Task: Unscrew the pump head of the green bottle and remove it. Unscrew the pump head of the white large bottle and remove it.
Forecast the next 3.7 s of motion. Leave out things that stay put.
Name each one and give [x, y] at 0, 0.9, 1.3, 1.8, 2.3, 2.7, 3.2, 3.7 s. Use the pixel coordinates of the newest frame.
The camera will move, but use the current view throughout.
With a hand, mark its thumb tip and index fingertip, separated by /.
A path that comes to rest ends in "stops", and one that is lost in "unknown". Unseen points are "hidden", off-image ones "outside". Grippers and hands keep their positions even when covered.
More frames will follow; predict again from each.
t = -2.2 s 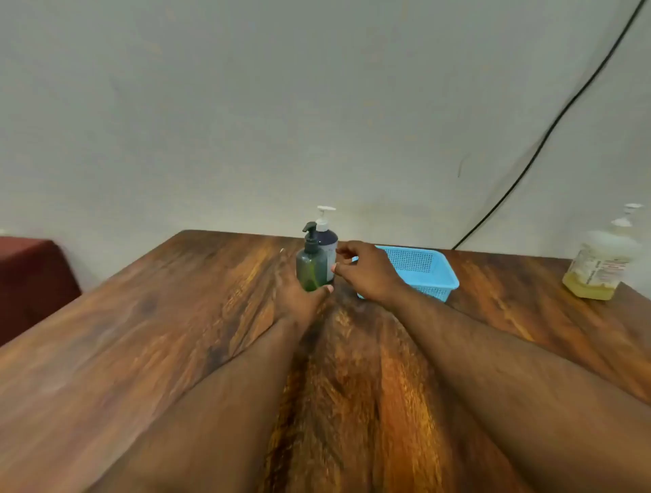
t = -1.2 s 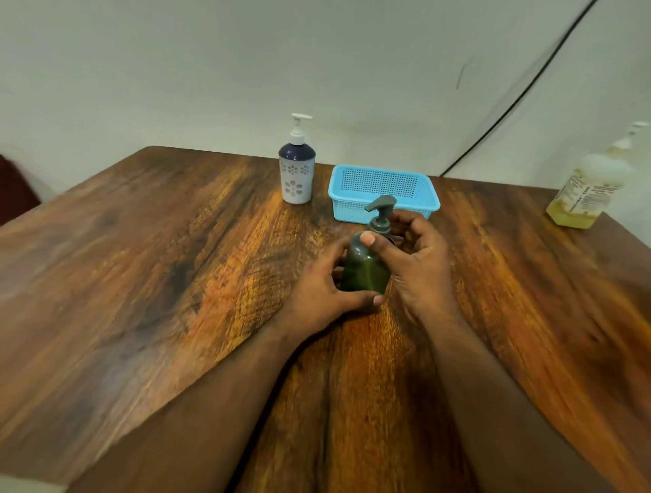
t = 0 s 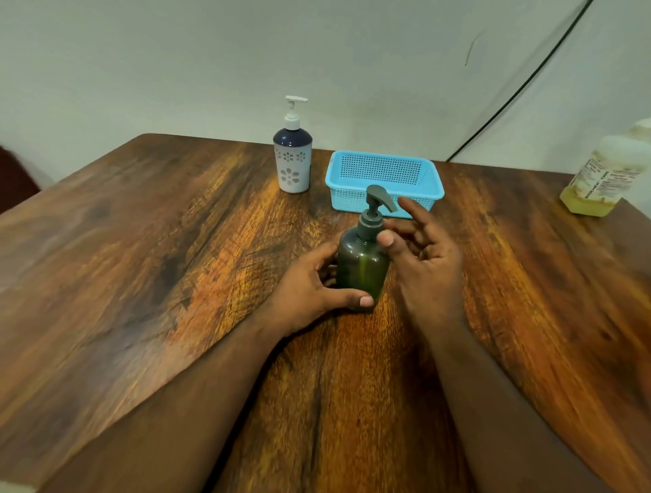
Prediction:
green translucent bottle: [362, 264] [359, 264] [356, 265] [362, 261] [360, 265] [352, 253] stops
dark green pump head with yellow tube: [371, 217] [385, 238] [403, 242] [445, 170] [588, 140] [452, 371] [434, 356] [498, 314]
left hand: [365, 300]/[358, 242] [365, 298]/[351, 238] [365, 297]/[353, 237] [374, 302]/[357, 236] [372, 303]/[361, 240] [365, 290]/[354, 239] [365, 265]/[298, 189] [527, 268]/[539, 236]
right hand: [386, 229]/[401, 198] [381, 226]/[397, 189] [366, 233]/[383, 201] [395, 177]/[415, 142] [463, 161]/[485, 124] [411, 296]/[396, 278] [410, 303]/[391, 276] [529, 302]/[503, 276]

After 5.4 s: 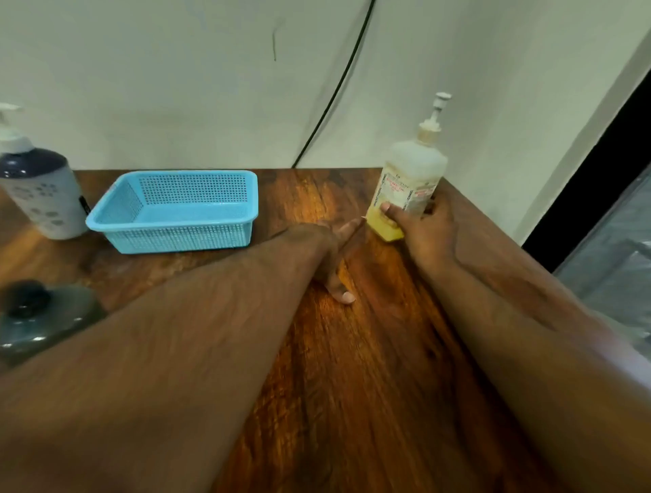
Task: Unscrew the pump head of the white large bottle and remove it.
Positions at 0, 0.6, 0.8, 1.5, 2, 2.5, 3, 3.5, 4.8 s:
large white translucent bottle: [406, 189] [278, 313] [284, 330] [269, 326] [259, 328] [257, 326] [258, 324] [260, 321] [253, 327]
white pump head with tube: [429, 128] [205, 258] [184, 329] [191, 297] hidden [17, 351] [68, 312] hidden hidden
right hand: [383, 202]/[415, 187] [253, 360]/[313, 286] [264, 366]/[317, 299] [301, 368]/[314, 317] [209, 248]/[247, 184] [266, 231]/[252, 217] [277, 228]/[293, 191] [261, 237]/[265, 219] [242, 150]/[230, 24]

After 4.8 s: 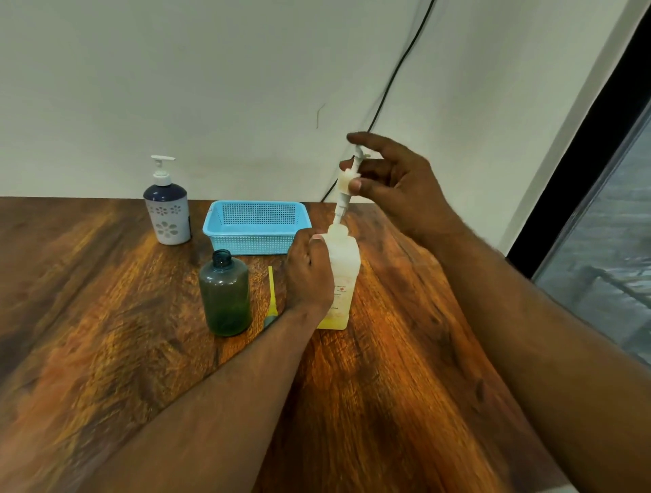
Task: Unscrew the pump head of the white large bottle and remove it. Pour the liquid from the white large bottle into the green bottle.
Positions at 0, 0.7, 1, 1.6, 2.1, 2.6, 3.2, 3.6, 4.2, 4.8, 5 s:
large white translucent bottle: [340, 280] [340, 278] [341, 279] [340, 279] [341, 279] [340, 279] [338, 280] [333, 279] [294, 261] [271, 246] [269, 240]
white pump head with tube: [348, 181] [357, 171] [371, 142] [386, 109] [426, 177] [378, 283] [361, 306] stops
left hand: [316, 232]/[327, 228] [316, 234]/[320, 229] [316, 233]/[321, 233] [317, 234]/[323, 234] [316, 233]/[323, 235] [320, 232]/[326, 228] [321, 228]/[308, 212] [263, 255]/[259, 237] [239, 294]/[205, 246] stops
right hand: [354, 187]/[353, 138] [361, 172]/[372, 122] [376, 145]/[387, 89] [391, 113]/[407, 54] [420, 182]/[458, 169] [375, 290]/[375, 288] [343, 300]/[362, 259] [317, 282]/[346, 239] [275, 274]/[285, 204] [262, 262]/[246, 196] [261, 260]/[242, 193]

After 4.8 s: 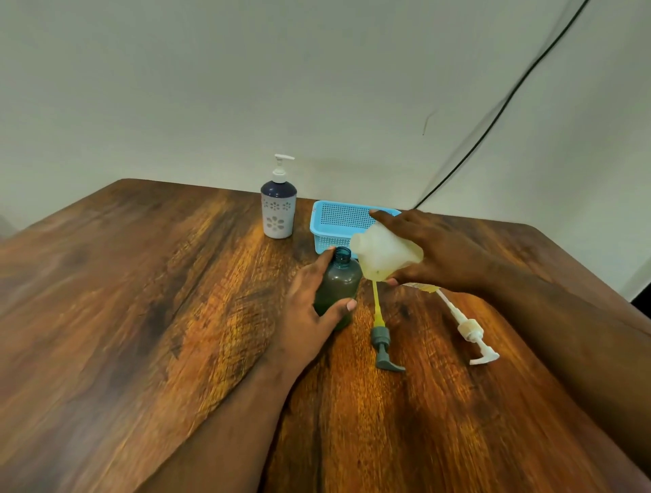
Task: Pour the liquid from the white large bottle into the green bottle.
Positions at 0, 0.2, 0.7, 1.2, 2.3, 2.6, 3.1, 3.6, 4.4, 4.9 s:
left hand: [353, 299]/[331, 246] [353, 297]/[332, 245] [352, 297]/[331, 244] [353, 297]/[332, 243] [353, 300]/[330, 245] [353, 301]/[328, 245] [321, 280]/[328, 247] stops
right hand: [383, 272]/[376, 203] [383, 269]/[373, 200] [384, 269]/[365, 202] [385, 268]/[361, 201] stops

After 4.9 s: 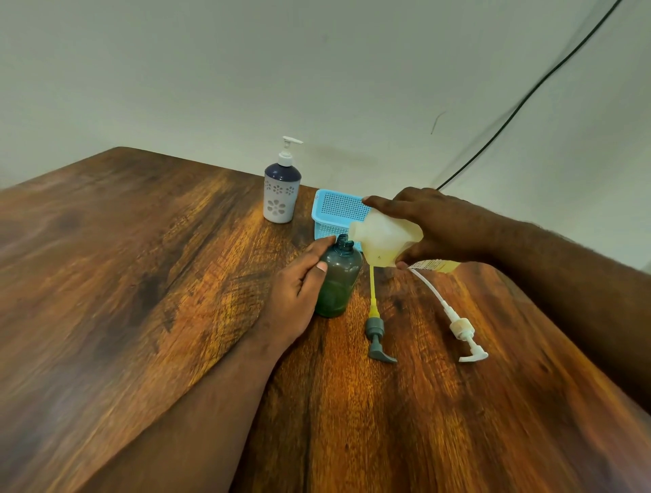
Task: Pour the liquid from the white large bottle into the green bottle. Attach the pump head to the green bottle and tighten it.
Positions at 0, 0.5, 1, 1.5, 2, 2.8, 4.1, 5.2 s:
large white translucent bottle: [397, 241] [398, 241] [398, 242] [398, 241] [397, 238] [395, 241] [410, 274] [419, 283]
left hand: [320, 262]/[330, 234] [321, 261]/[331, 235] [320, 263]/[329, 235] [321, 263]/[331, 235] [321, 263]/[330, 235] [319, 261]/[334, 234] [344, 290]/[335, 235] [341, 293]/[329, 236]
right hand: [392, 258]/[365, 190] [393, 260]/[365, 191] [393, 260]/[365, 190] [393, 259]/[365, 190] [393, 256]/[364, 190] [391, 257]/[365, 190] [388, 278]/[406, 215] [373, 332]/[385, 345]

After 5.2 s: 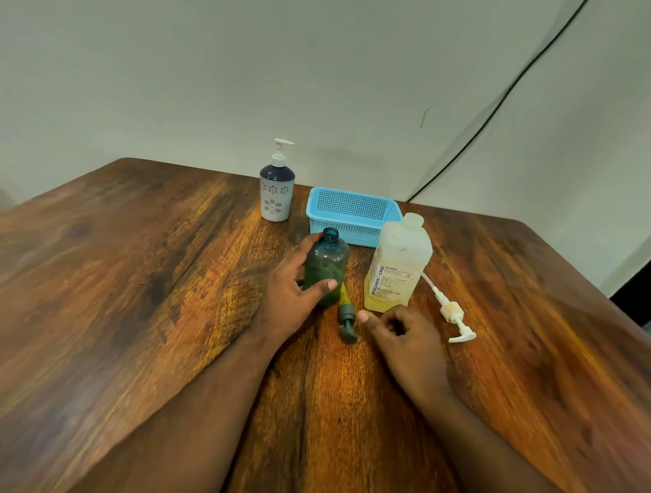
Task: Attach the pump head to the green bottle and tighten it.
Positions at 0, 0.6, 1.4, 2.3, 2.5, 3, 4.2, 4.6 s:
green translucent bottle: [324, 267] [290, 257] [277, 252] [307, 272] [314, 277] [317, 279] stops
dark green pump head with yellow tube: [347, 313] [315, 327] [321, 169] [310, 223] [318, 229] [326, 231] stops
left hand: [333, 282]/[319, 230] [299, 272]/[278, 219] [289, 265]/[266, 214] [315, 281]/[285, 217] [318, 287]/[294, 222] [315, 288]/[316, 247] stops
right hand: [361, 316]/[375, 329] [320, 324]/[292, 297] [323, 183]/[327, 152] [310, 234]/[315, 214] [312, 239]/[325, 223] [314, 245]/[335, 222] [314, 248]/[328, 228] [317, 246]/[329, 231]

